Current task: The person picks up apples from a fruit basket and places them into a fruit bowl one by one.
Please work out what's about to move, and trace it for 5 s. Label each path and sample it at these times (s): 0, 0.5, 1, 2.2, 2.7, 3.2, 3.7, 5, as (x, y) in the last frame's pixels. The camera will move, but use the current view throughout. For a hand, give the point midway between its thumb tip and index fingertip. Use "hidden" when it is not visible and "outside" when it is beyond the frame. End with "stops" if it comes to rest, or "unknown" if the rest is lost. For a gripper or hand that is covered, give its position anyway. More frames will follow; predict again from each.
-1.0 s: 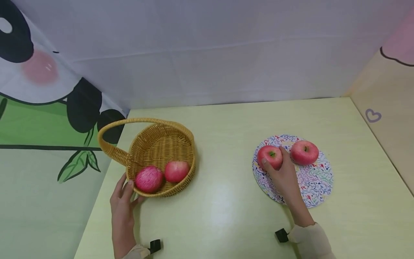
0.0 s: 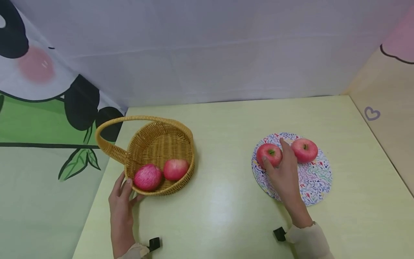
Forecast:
right hand: (265, 149) (261, 147) (249, 153) (192, 169) (166, 172) (148, 174) (141, 179) (138, 178)

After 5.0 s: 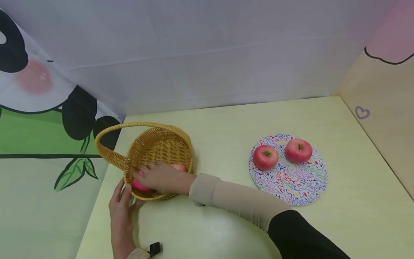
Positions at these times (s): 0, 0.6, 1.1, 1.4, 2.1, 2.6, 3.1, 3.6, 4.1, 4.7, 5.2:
streaked deep pink apple: (143, 181) (143, 180) (142, 178) (141, 176) (146, 166) (155, 164) (171, 161) (190, 158) (212, 159) (234, 159) (257, 158)
right hand: (137, 182) (135, 181) (136, 179) (134, 176) (141, 165) (152, 163) (167, 161) (186, 158) (208, 160) (231, 160) (252, 160)

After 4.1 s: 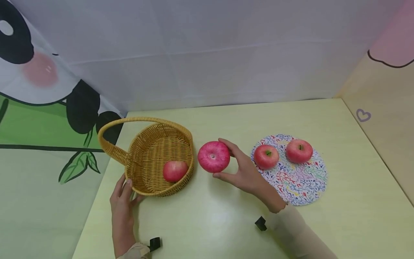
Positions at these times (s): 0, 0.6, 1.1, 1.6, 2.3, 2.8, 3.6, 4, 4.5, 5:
streaked deep pink apple: (214, 157) (236, 157) (258, 157) (283, 164) (297, 175) (291, 178) stops
right hand: (209, 157) (232, 158) (253, 158) (277, 165) (293, 177) (287, 179) (287, 180) (286, 180) (287, 178) (290, 175)

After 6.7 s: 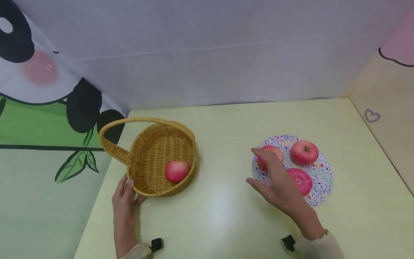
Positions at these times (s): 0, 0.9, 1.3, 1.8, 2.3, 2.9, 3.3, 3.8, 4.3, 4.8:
right hand: (244, 167) (198, 173) (184, 174) (170, 174) (167, 172) (164, 169) (164, 170) (164, 171) (163, 168) (165, 165)

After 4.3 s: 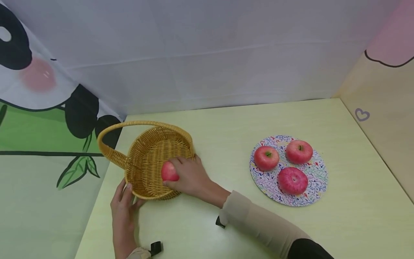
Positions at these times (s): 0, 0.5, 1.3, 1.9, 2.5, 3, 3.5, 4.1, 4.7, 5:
red apple with green stem: (173, 171) (176, 168) (198, 160) (228, 151) (260, 150) (288, 150) (318, 157) (329, 173) (323, 177) (320, 176)
right hand: (161, 171) (163, 167) (189, 160) (220, 151) (252, 149) (279, 150) (309, 156) (319, 170) (314, 173) (311, 173)

